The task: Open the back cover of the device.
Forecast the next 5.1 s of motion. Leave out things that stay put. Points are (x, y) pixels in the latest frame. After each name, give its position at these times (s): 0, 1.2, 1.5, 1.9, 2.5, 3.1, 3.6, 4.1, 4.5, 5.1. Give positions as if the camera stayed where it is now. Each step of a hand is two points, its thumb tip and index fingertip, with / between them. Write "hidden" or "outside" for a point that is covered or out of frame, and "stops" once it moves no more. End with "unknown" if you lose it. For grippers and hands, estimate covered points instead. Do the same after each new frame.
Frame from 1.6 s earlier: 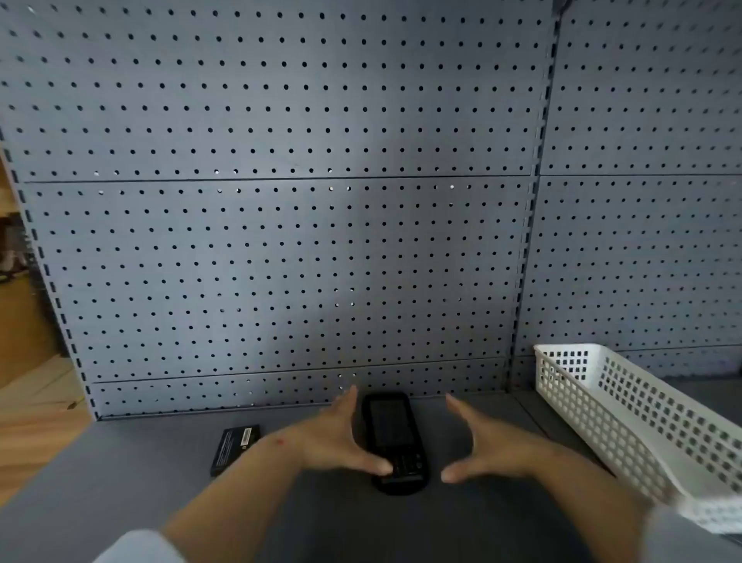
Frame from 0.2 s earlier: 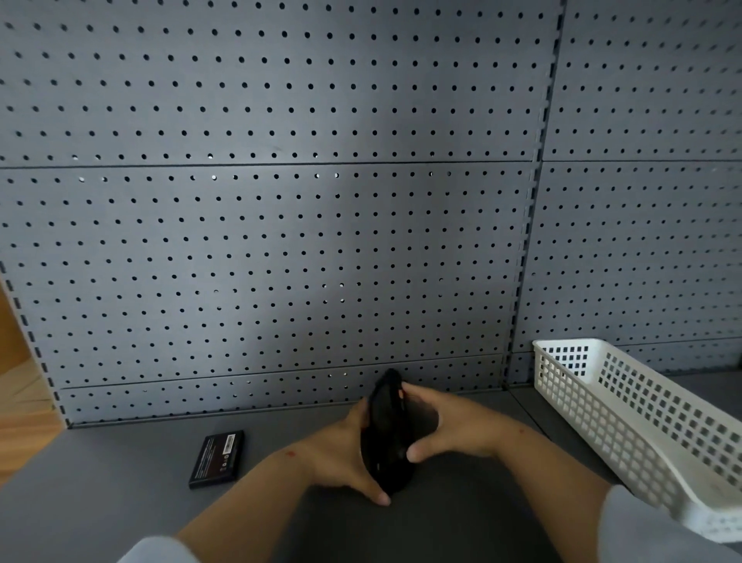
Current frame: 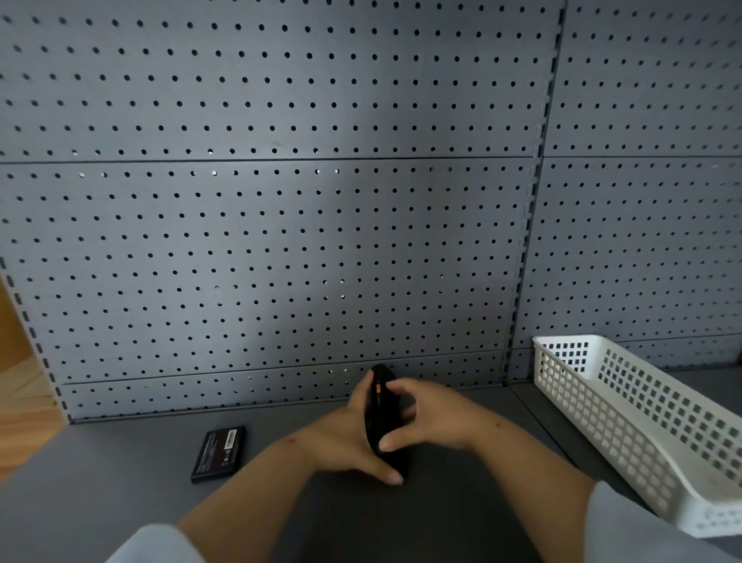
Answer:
black handheld scanner device: (384, 420) (378, 439) stops
left hand: (399, 476)/(369, 369) (381, 504)/(352, 399) (380, 498)/(351, 398) (382, 496)/(353, 397) (383, 493)/(353, 398) (384, 506)/(353, 398) (381, 496)/(352, 397) (383, 495)/(353, 398) (388, 499)/(354, 398) (381, 503)/(353, 399)
right hand: (377, 445)/(381, 378) (394, 402)/(391, 389) (396, 400)/(395, 393) (402, 395)/(405, 406) (393, 395)/(406, 400) (400, 395)/(401, 395) (405, 395)/(402, 399) (398, 397)/(412, 407) (402, 395)/(399, 397) (401, 393)/(399, 406)

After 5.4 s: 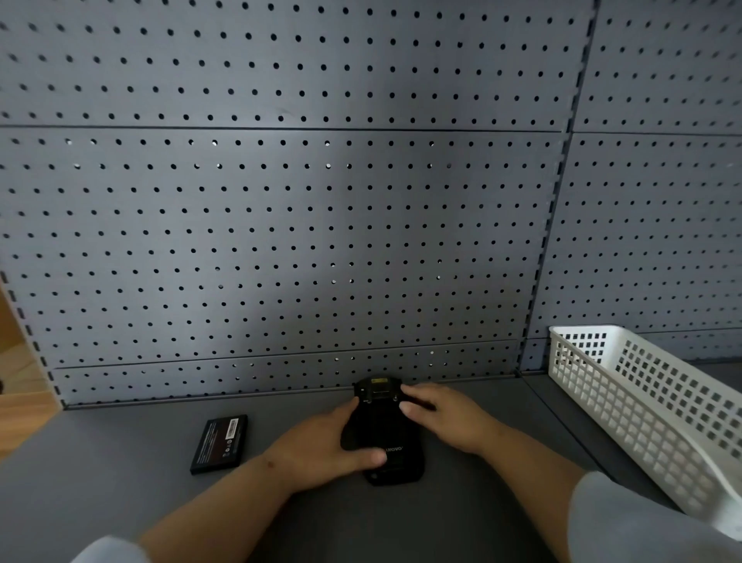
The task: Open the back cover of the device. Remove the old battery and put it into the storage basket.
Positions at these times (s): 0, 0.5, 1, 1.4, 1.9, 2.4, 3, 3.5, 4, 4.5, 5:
black back cover: (390, 436) (390, 436) (390, 436) (390, 436) (390, 436) (390, 436) (391, 436) (390, 428) (479, 418) (495, 430) (498, 429)
left hand: (392, 465)/(364, 387) (364, 407)/(362, 382) (361, 392)/(361, 379) (358, 388)/(357, 380) (359, 390)/(357, 385) (391, 430)/(366, 378) (394, 494)/(362, 382) stops
right hand: (400, 402)/(397, 378) (406, 489)/(407, 389) (406, 484)/(407, 390) (405, 482)/(406, 389) (404, 483)/(406, 389) (402, 487)/(403, 390) (391, 397)/(377, 391) (378, 386)/(378, 385) (472, 392)/(465, 383) (480, 393)/(483, 386) (449, 429)/(475, 373)

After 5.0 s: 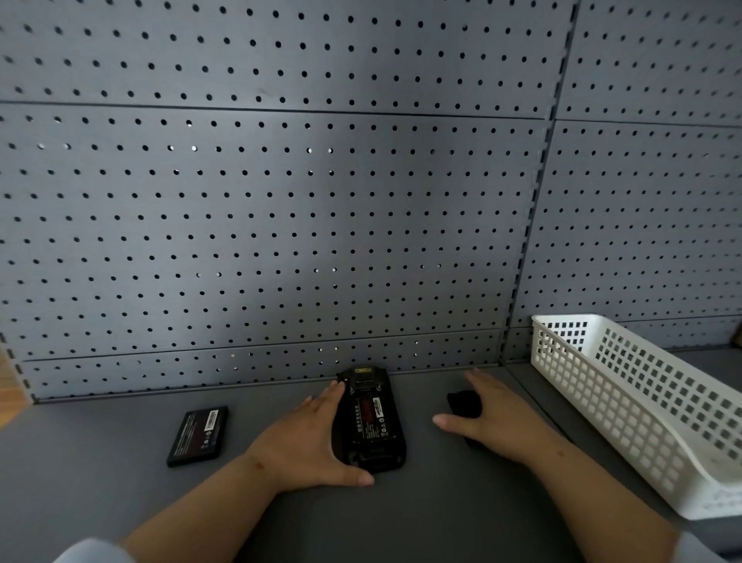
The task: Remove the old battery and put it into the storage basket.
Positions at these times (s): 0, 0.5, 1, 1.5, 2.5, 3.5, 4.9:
black handheld scanner device: (371, 419) (371, 419) (371, 418) (364, 417) (363, 417) (405, 365) (405, 365)
black battery with label: (372, 418) (372, 418) (372, 410) (370, 405) (382, 407) (504, 334) (638, 362)
left hand: (372, 485)/(345, 376) (373, 482)/(345, 374) (372, 484)/(348, 375) (371, 481)/(351, 374) (372, 479)/(349, 374) (476, 420)/(440, 330) (606, 396)/(547, 328)
right hand: (432, 417)/(459, 361) (378, 437)/(378, 393) (377, 409)/(386, 391) (347, 414)/(384, 380) (362, 417)/(391, 408) (507, 375)/(517, 324) (648, 384)/(651, 358)

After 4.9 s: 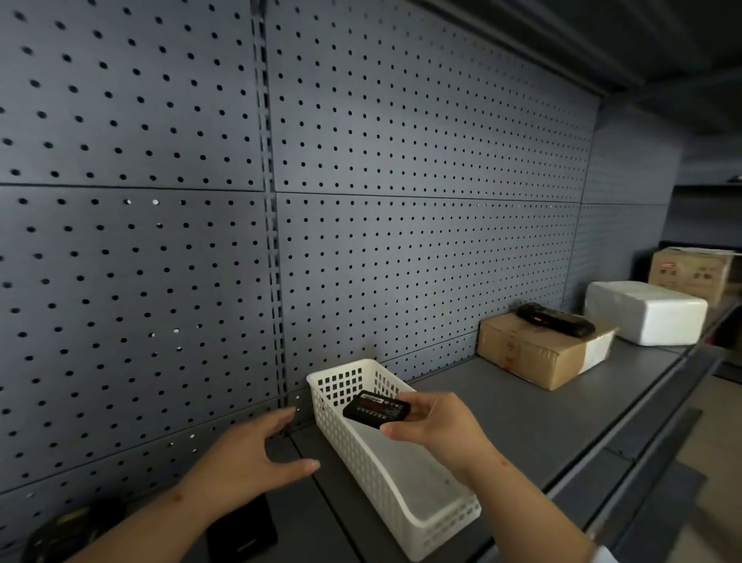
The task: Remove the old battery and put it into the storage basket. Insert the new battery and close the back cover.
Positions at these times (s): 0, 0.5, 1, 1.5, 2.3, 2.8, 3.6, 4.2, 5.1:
black battery with label: (376, 410) (382, 430) (386, 443) (385, 452) hidden hidden hidden hidden hidden
left hand: (317, 475)/(302, 394) (315, 465)/(302, 394) (310, 467)/(300, 396) (294, 476)/(283, 400) outside/(106, 456) outside outside outside outside
right hand: (381, 432)/(391, 399) (379, 448)/(389, 442) (385, 457)/(401, 458) (378, 440)/(397, 404) (201, 474)/(230, 390) outside/(117, 492) outside/(112, 533) outside/(111, 533) outside/(70, 542)

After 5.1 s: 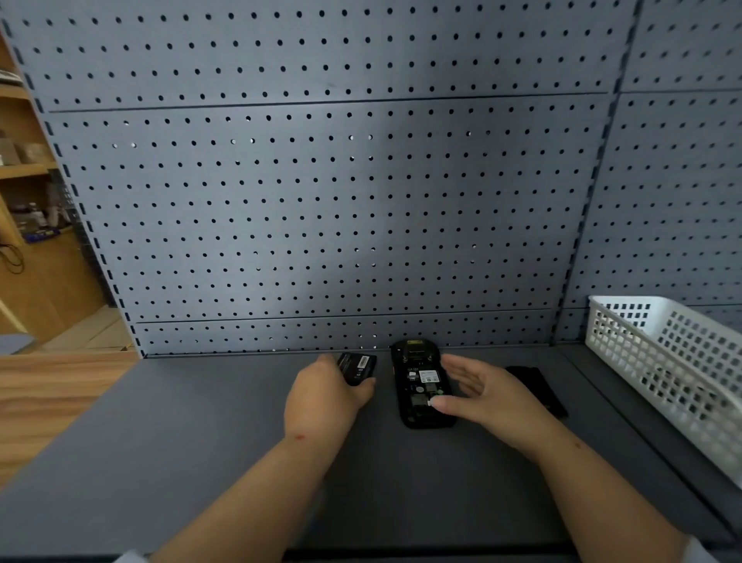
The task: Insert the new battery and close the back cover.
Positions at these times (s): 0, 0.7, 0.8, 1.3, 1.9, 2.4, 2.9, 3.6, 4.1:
black battery with label: (355, 370) (418, 375) (419, 378) (425, 380) stops
left hand: (370, 372)/(341, 373) (439, 379)/(422, 364) (440, 379)/(424, 361) (411, 375)/(413, 365) (410, 382)/(414, 370) (409, 389)/(412, 376) (411, 401)/(421, 394) (425, 422)/(420, 407) (422, 427)/(401, 397)
right hand: (427, 405)/(437, 351) (437, 371)/(433, 351) (437, 370)/(434, 352) (444, 376)/(435, 358) (442, 378)/(434, 355) (439, 384)/(430, 366) (436, 395)/(429, 386) (431, 417)/(426, 377) (521, 394)/(524, 351)

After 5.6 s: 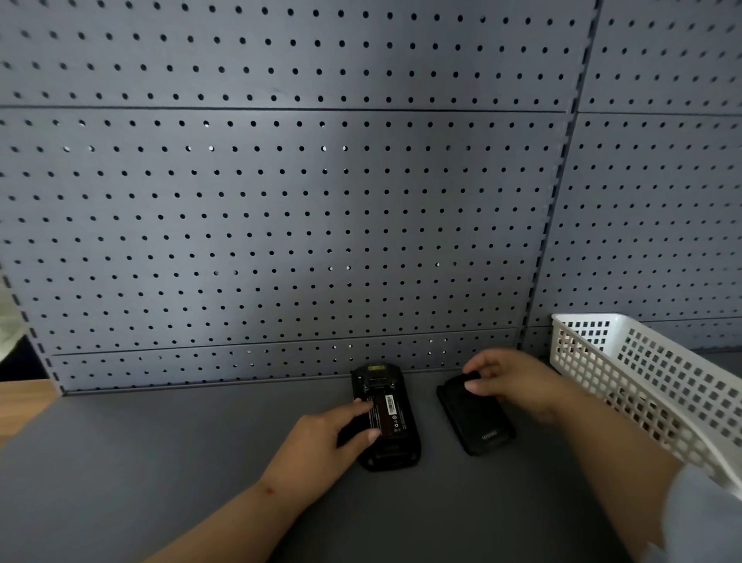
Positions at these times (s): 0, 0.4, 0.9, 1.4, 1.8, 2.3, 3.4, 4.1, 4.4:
black back cover: (475, 413) (387, 404) (393, 406) (389, 413) (390, 416) (390, 422) stops
left hand: (373, 428)/(374, 394) (388, 455)/(361, 372) (392, 471)/(366, 375) (393, 471)/(372, 377) (400, 481)/(379, 385) (400, 483)/(383, 389) (399, 466)/(383, 392) (394, 471)/(371, 370) (387, 481)/(374, 373)
right hand: (462, 385)/(460, 372) (388, 374)/(388, 358) (391, 377)/(389, 362) (387, 382)/(383, 372) (383, 391)/(384, 378) (385, 398)/(390, 365) (388, 395)/(396, 381) (392, 417)/(400, 366) (401, 454)/(400, 370)

